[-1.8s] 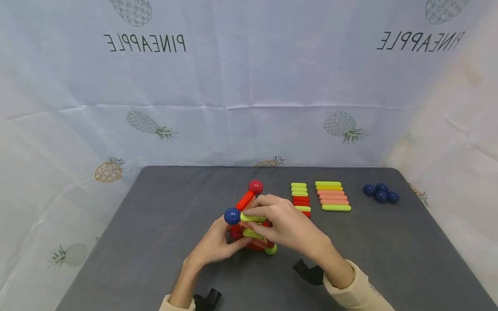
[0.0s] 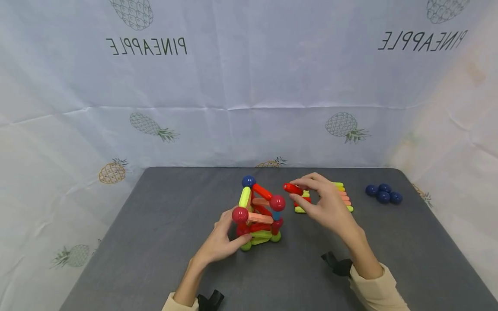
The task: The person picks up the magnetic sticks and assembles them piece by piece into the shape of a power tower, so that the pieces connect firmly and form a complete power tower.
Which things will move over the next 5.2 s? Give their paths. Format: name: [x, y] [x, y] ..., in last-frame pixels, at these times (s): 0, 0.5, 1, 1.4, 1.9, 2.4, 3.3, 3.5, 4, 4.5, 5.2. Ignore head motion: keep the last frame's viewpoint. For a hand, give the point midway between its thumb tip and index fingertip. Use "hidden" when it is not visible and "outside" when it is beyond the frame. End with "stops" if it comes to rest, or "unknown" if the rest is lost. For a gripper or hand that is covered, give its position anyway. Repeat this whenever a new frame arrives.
short red magnetic stick: [293, 189] [258, 212] stops
short lime magnetic stick: [300, 210] [300, 210] [300, 210] [300, 210] [300, 210] [303, 211] [298, 206] [291, 188] [274, 202] stops
left hand: [248, 224] [247, 229] [248, 231] [251, 228] [250, 227] [245, 215] [247, 213] [247, 212] [243, 213] stops
right hand: [291, 197] [254, 220] [254, 222] [253, 223] [287, 209] [302, 219] [295, 208] [290, 193] [275, 206] [295, 196] [273, 218]

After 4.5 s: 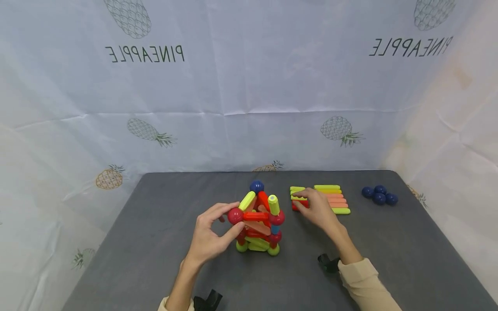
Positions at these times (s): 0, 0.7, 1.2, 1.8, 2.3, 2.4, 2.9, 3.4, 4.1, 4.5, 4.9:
magnetic stick-and-ball tower: [257, 224] [257, 225] [257, 226] [261, 226] [271, 224] [271, 224] [269, 226] [261, 222] [253, 216] stops
short lime magnetic stick: [247, 201] [247, 201] [247, 201] [248, 205] [258, 210] [258, 211] [259, 213] [252, 213] [252, 208] stops
short red magnetic stick: [256, 217] [256, 217] [256, 217] [261, 219] [277, 216] [278, 216] [275, 209] [272, 202] [257, 192] stops
short lime magnetic stick: [274, 205] [276, 206] [276, 206] [280, 203] [291, 192] [291, 192] [291, 193] [274, 181] [244, 171] stops
short red magnetic stick: [296, 208] hidden hidden [300, 210] [324, 172] [324, 178] [273, 223] [269, 219] [272, 192] stops
left hand: [241, 217] [241, 218] [241, 221] [244, 227] [261, 231] [255, 225] [258, 213] [253, 214] [239, 213] stops
right hand: [294, 198] [273, 219] [288, 203] [298, 212] [322, 176] [322, 181] [271, 229] [266, 225] [267, 202] [286, 191] [298, 208]

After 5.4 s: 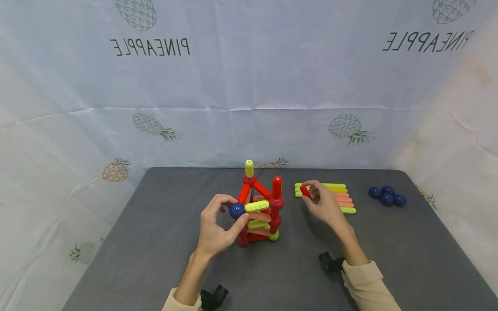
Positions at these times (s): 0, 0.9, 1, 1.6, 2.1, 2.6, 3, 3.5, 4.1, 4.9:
short red magnetic stick: [306, 192] [237, 202] stops
dark blue magnetic ball: [387, 199] [387, 199] [387, 199] [387, 199] [385, 200] [384, 201] [387, 202] [387, 206] [353, 168] [277, 175]
right hand: [304, 193] [234, 206] [232, 206] [256, 206] [361, 177] [381, 201] [388, 203] [387, 206] [352, 168] [275, 178]

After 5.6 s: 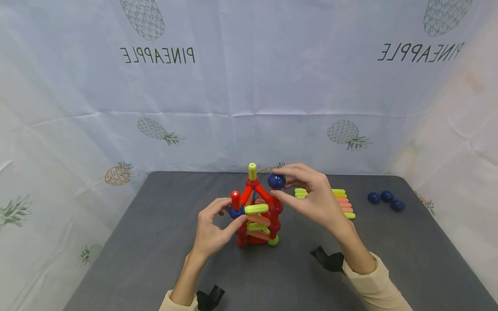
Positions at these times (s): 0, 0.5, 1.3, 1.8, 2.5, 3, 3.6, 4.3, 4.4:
magnetic stick-and-ball tower: [257, 215] [257, 216] [257, 215] [259, 215] [267, 221] [265, 223] stops
short lime magnetic stick: [256, 209] [256, 209] [256, 209] [256, 209] [272, 216] [274, 217] [271, 210] stops
short red magnetic stick: [263, 194] [263, 194] [263, 194] [263, 194] [266, 200] [264, 201] [254, 206] stops
short lime magnetic stick: [252, 172] [252, 172] [252, 172] [252, 172] [248, 185] [244, 190] [239, 207] stops
short red magnetic stick: [276, 196] [276, 196] [276, 196] [276, 196] [286, 194] [281, 192] [266, 186] stops
short red magnetic stick: [236, 200] [236, 200] [236, 200] [236, 200] [258, 219] [264, 224] [280, 222] stops
dark blue magnetic ball: [276, 181] [276, 182] [277, 181] [277, 181] [285, 178] [282, 177] [264, 171] stops
dark blue magnetic ball: [373, 198] [373, 198] [372, 199] [372, 200] [347, 165] [293, 193] [283, 203] stops
left hand: [240, 212] [240, 213] [241, 213] [239, 216] [242, 212] [253, 212] [254, 222] [247, 224] [244, 225]
right hand: [274, 186] [275, 188] [370, 182] [373, 201] [346, 167] [291, 201] [280, 208] [298, 200] [322, 185]

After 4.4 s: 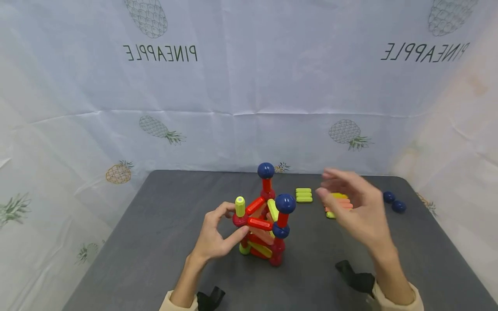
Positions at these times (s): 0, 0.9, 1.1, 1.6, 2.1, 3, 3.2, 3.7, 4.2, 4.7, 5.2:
magnetic stick-and-ball tower: [263, 222] [271, 233] [272, 234] [272, 234] [267, 225] stops
short lime magnetic stick: [273, 210] [273, 215] [274, 215] [274, 215] [266, 207] [262, 200] [262, 200] [262, 200] [262, 200] [265, 205] hidden
short red magnetic stick: [256, 205] [256, 219] [256, 218] [256, 221] [261, 225] [268, 217] [267, 217] [267, 217] [267, 217] hidden hidden
short lime magnetic stick: [240, 206] [254, 233] [255, 233] [259, 237] [277, 227] [286, 217] [288, 214] [288, 214] [288, 214] hidden hidden
short red magnetic stick: [267, 185] [255, 198] [256, 198] [254, 201] [246, 204] [248, 205] [246, 202] [246, 202] [246, 202] [253, 211] [252, 214]
short red magnetic stick: [282, 219] [294, 216] [294, 216] [295, 214] [284, 192] [273, 180] stops
dark blue magnetic ball: [266, 170] [254, 184] [254, 184] [253, 187] [245, 190] [247, 191] [245, 188] [245, 188] [245, 188] [252, 197] [251, 200]
dark blue magnetic ball: [286, 203] [297, 199] [297, 199] [297, 198] [284, 176] [272, 165] stops
dark blue magnetic ball: [398, 206] [398, 205] [398, 209] [384, 181] [338, 177] [290, 198] [290, 198] [290, 198] [290, 198] [299, 197] [300, 197]
long lime magnetic stick: [331, 215] [331, 215] [331, 215] [331, 215] [331, 215] [331, 215] [331, 215] [338, 216] [335, 205] [281, 222] [267, 209]
left hand: [245, 223] [246, 236] [248, 220] [258, 223] [261, 223] [258, 211] [250, 205] [251, 206] [250, 208] [256, 215] [256, 218]
right hand: [324, 185] [401, 206] [400, 210] [384, 180] [336, 181] [289, 203] [322, 187] [340, 222] [335, 209] [285, 226] [269, 218]

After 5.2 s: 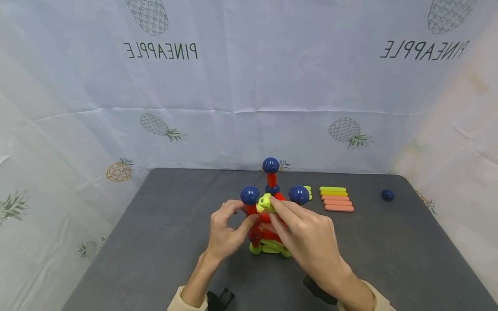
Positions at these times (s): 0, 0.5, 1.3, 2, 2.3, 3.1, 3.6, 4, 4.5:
magnetic stick-and-ball tower: [268, 218] [269, 218] [260, 210] [268, 215] [271, 217] [267, 219] [266, 219] [266, 219] [252, 212]
short lime magnetic stick: hidden hidden [267, 208] [257, 216] [253, 219] [252, 218] [252, 218] [252, 218] [230, 195]
short red magnetic stick: [251, 209] [251, 209] [237, 183] hidden hidden hidden hidden hidden [267, 179]
short red magnetic stick: [272, 180] [272, 180] [276, 175] [288, 190] [293, 202] hidden hidden hidden [265, 217]
dark blue magnetic ball: [250, 195] [250, 195] [236, 169] [248, 165] [257, 167] [264, 168] stops
dark blue magnetic ball: [271, 165] [271, 165] [275, 161] [288, 174] [295, 186] [298, 192] [298, 192] [298, 192] [267, 201]
dark blue magnetic ball: [299, 194] [299, 194] [268, 192] [258, 200] [253, 203] [250, 203] [250, 203] [250, 203] [227, 180]
long lime magnetic stick: [266, 205] [268, 206] [250, 192] [251, 185] [255, 185] [260, 187] [260, 187] [260, 187] [250, 182]
long salmon-pink magnetic stick: [339, 208] [339, 208] [335, 208] [332, 212] [330, 191] [271, 214] [269, 212] [269, 211] [246, 203]
left hand: [256, 215] [258, 216] [252, 203] [256, 206] [257, 211] [260, 214] [260, 216] [261, 215] [232, 198]
right hand: [269, 215] [271, 217] [338, 213] [333, 214] [328, 196] [270, 220] [269, 221] [269, 220] [316, 211]

